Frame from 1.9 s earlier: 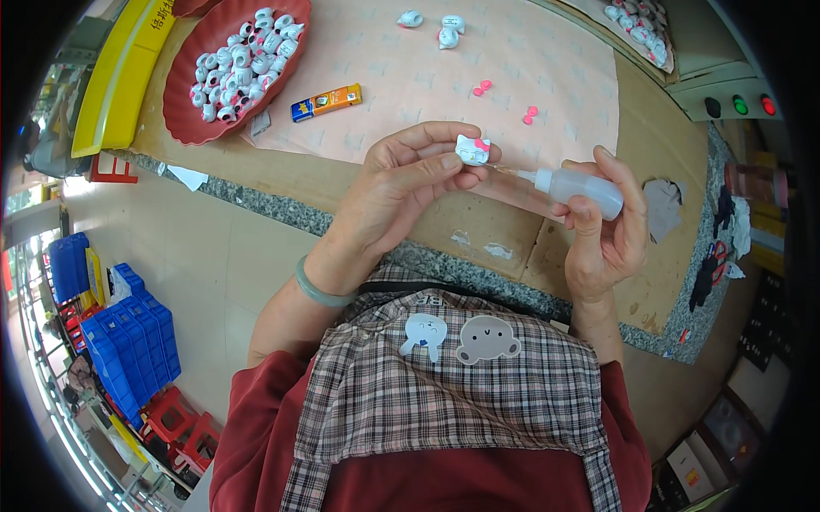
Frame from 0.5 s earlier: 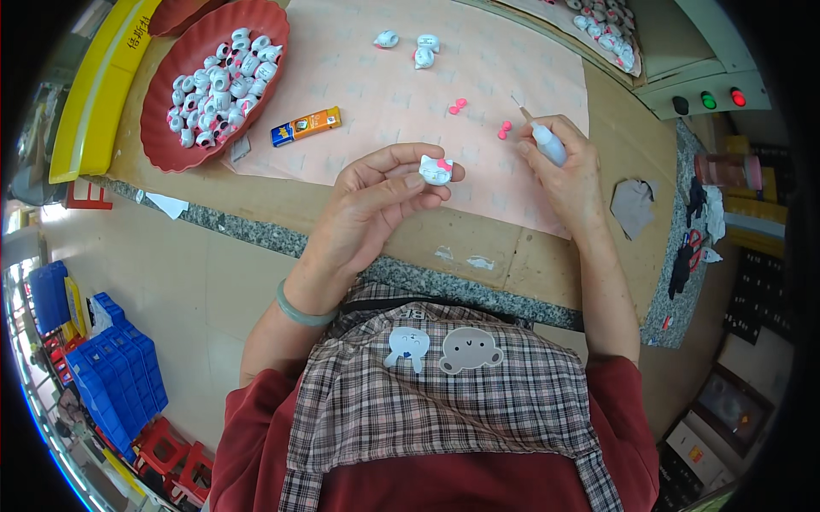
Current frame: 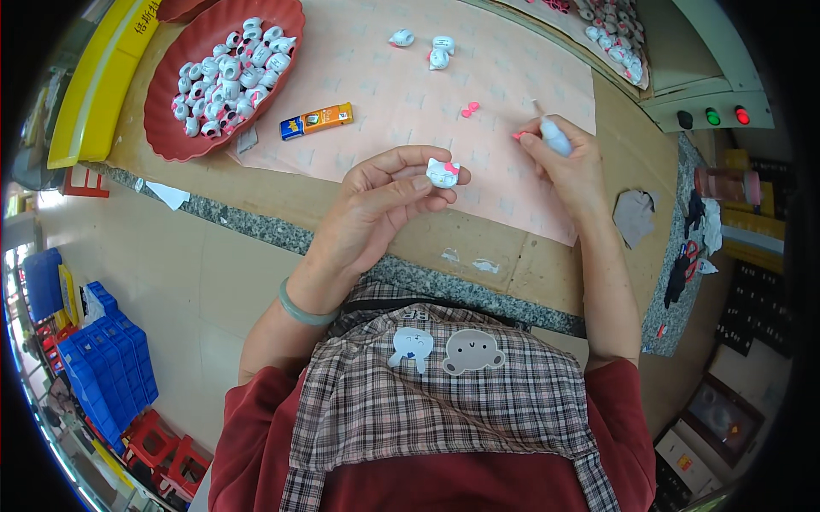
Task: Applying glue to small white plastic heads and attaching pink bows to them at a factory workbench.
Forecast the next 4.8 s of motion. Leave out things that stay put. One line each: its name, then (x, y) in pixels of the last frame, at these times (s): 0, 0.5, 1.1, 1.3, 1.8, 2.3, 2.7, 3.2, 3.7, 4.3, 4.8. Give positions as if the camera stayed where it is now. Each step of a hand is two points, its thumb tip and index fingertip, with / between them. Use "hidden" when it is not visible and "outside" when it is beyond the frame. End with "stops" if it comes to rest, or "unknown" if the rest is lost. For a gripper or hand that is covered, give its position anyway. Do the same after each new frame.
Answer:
translucent glue bottle with needle tip: (553, 136) (556, 172) (534, 188) (534, 187) (524, 204) (518, 199) (516, 198) (516, 198) (514, 195) (523, 177) (526, 176)
white plastic cat head: (442, 173) (463, 179) (472, 187) (473, 187) (468, 187) (466, 189) (465, 191) (465, 193) (464, 189) (469, 173) (474, 169)
pink bow-shaped piece with black spots: (519, 136) (514, 172) (481, 197) (481, 197) (478, 198) hidden hidden hidden hidden (475, 178) (479, 174)
left hand: (427, 176)/(448, 152) (453, 186)/(464, 161) (469, 202)/(477, 168) (468, 201)/(476, 171) (466, 199)/(474, 172) (464, 198)/(469, 176) (462, 199)/(468, 178) (461, 199)/(466, 176) (460, 198)/(468, 175) (456, 176)/(471, 158) (459, 166)/(477, 150)
right hand: (529, 138)/(530, 133) (529, 169)/(528, 165) (498, 194)/(496, 191) (495, 195)/(493, 189) (485, 198)/(489, 194) (477, 196)/(488, 181) (477, 197)/(489, 181) (474, 196)/(489, 178) (475, 193)/(487, 172) (486, 180)/(489, 165) (496, 174)/(490, 160)

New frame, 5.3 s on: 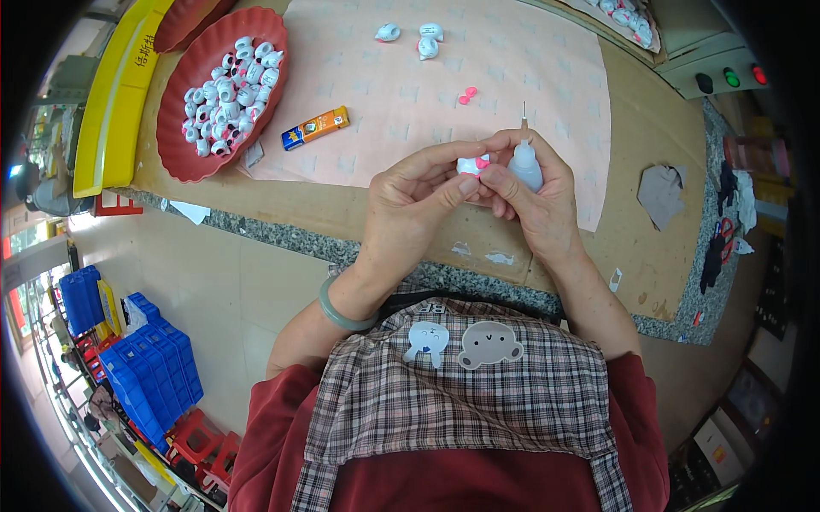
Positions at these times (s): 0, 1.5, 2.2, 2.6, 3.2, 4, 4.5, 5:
translucent glue bottle with needle tip: (524, 166) (535, 168) (542, 163) (579, 153) (589, 175) (580, 177) stops
white plastic cat head: (387, 32) (387, 32) (455, 128) (470, 150) stops
left hand: (475, 177)/(484, 146) (365, 47)/(377, 23) (450, 140)/(459, 110) (451, 151)/(468, 122) (459, 161)/(470, 136) (461, 167)/(468, 142) (455, 163)/(460, 140) unknown
right hand: (487, 169)/(488, 151) (502, 172)/(499, 160) (541, 156)/(528, 135) (575, 151)/(575, 118) (595, 181)/(610, 127) (583, 182)/(603, 133) unknown

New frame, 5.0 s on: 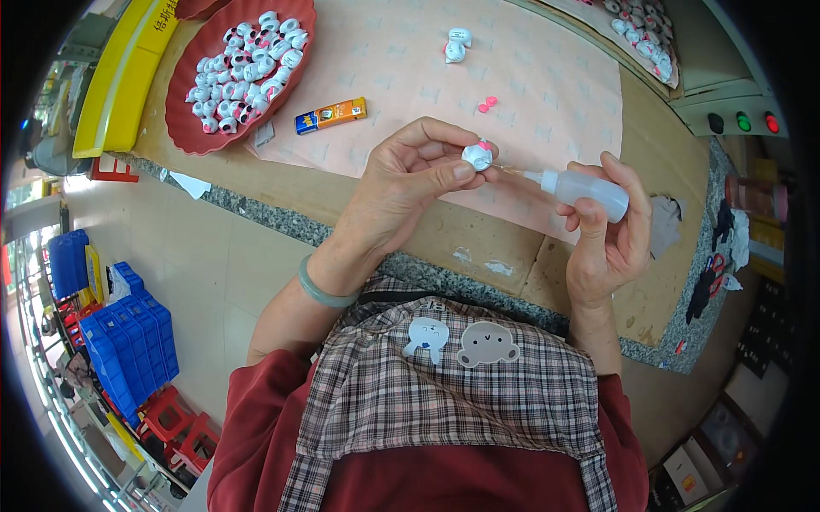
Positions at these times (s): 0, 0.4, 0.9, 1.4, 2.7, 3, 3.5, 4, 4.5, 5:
translucent glue bottle with needle tip: (586, 192) (581, 192) (585, 196) (590, 194) (581, 193) (590, 182) (569, 150) (521, 104) (529, 104) (556, 126)
white plastic cat head: (481, 159) (483, 160) (482, 163) (482, 164) (481, 165) (476, 161) (453, 162) (439, 163) (440, 163) (446, 162)
pink bow-shaped piece with black spots: (487, 104) (487, 104) (487, 104) (487, 104) (487, 104) (487, 104) (487, 104) (486, 106) (496, 118) (506, 131)
right hand: (588, 195)/(609, 154) (574, 199)/(597, 159) (585, 200)/(611, 157) (593, 200)/(613, 153) (585, 198)/(604, 152) (593, 182)/(606, 142) (537, 151)/(543, 135) (507, 108)/(506, 95) (499, 107)/(503, 101) (527, 115)/(526, 119)

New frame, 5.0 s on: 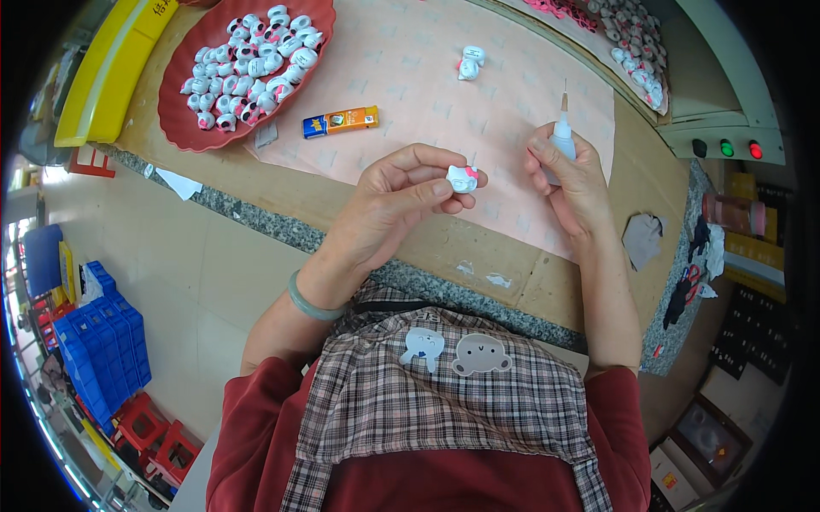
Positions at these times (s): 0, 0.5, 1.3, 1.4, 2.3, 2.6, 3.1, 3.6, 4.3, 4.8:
translucent glue bottle with needle tip: (560, 150) (566, 171) (565, 177) (561, 177) (554, 187) (548, 192) (537, 199) (528, 189) (535, 172) (538, 167)
white plastic cat head: (463, 179) (472, 182) (482, 183) (483, 184) (483, 183) (485, 187) (481, 185) (479, 180) (491, 161) (490, 153)
pink bow-shaped piece with black spots: (516, 152) (527, 168) (515, 181) (512, 183) (497, 193) (496, 196) (492, 195) hidden hidden hidden
left hand: (448, 180)/(465, 161) (462, 186)/(474, 165) (472, 192)/(480, 167) (474, 192)/(482, 168) (481, 193)/(485, 166) (483, 197)/(488, 170) (481, 198)/(485, 173) (474, 188)/(481, 170) (490, 173)/(489, 158) (494, 163)/(497, 147)
right hand: (535, 138)/(532, 141) (535, 171)/(528, 159) (528, 177)/(528, 165) (524, 178)/(524, 166) (510, 189)/(514, 182) (506, 191)/(510, 185) (501, 191)/(509, 180) (495, 183)/(502, 168) (506, 166)/(508, 163) (506, 153)/(507, 154)

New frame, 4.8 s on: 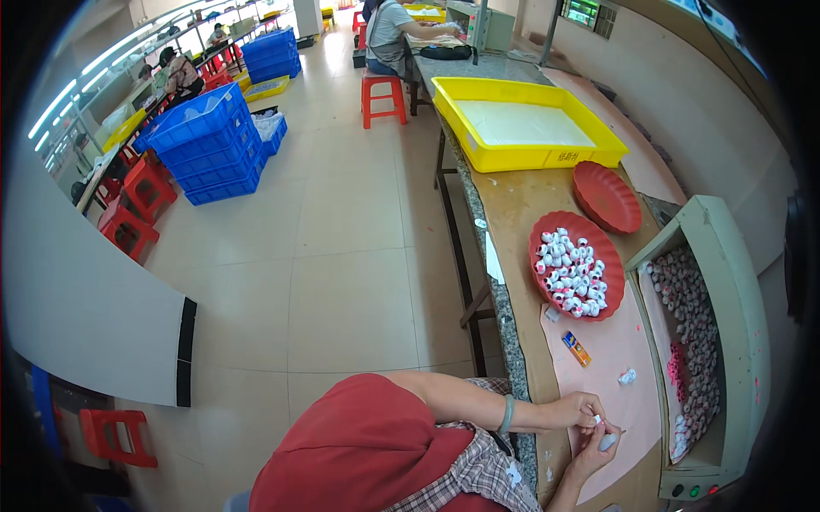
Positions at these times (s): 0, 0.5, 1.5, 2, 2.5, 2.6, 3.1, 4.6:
translucent glue bottle with needle tip: (607, 440) (614, 432) (618, 430) (618, 429) (621, 429) (621, 431) (628, 426) (624, 431)
white plastic cat head: (597, 419) (604, 409) (607, 408) (608, 408) stops
left hand: (596, 424)/(603, 418) (602, 415)/(608, 411) (606, 413)/(611, 408) (607, 411)/(612, 405) (609, 414)/(613, 408) stops
right hand: (603, 424)/(601, 425) (611, 416)/(610, 415) (614, 413)/(611, 413) (615, 413)/(611, 412) (617, 412)/(614, 411) (618, 413)/(615, 411) (623, 411)/(621, 409) (619, 413)/(616, 413)

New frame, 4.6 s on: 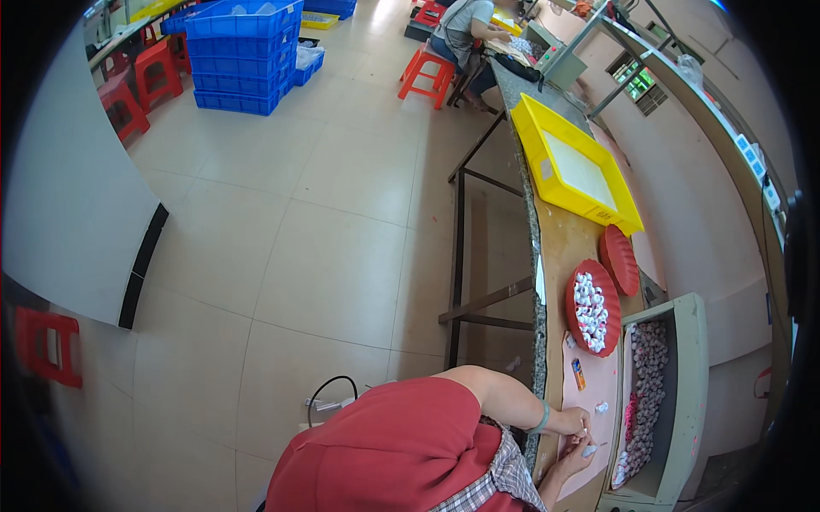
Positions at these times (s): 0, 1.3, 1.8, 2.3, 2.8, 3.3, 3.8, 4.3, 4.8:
translucent glue bottle with needle tip: (589, 451) (579, 461) (568, 462) (571, 459) (567, 458) (567, 456) (564, 455) (563, 456) (588, 468)
white plastic cat head: (584, 431) (572, 442) (606, 334) hidden hidden hidden hidden hidden hidden
bunch of pink bow-shaped pieces: hidden hidden hidden hidden hidden hidden hidden (627, 403) (585, 438)
left hand: (582, 434)/(586, 432) (577, 439)/(580, 439) (600, 334)/(609, 331) (601, 396)/(610, 394) (594, 410)/(604, 406) (603, 417)/(613, 413) (620, 417)/(628, 409) (631, 404)/(630, 402) (588, 437)/(589, 436)
right hand: (589, 435)/(585, 435) (574, 448)/(573, 449) (563, 450)/(566, 450) (567, 448)/(570, 448) (565, 447)/(569, 446) (566, 445)/(569, 445) (564, 446)/(567, 445) (562, 446)/(567, 445) (587, 453)/(587, 452)

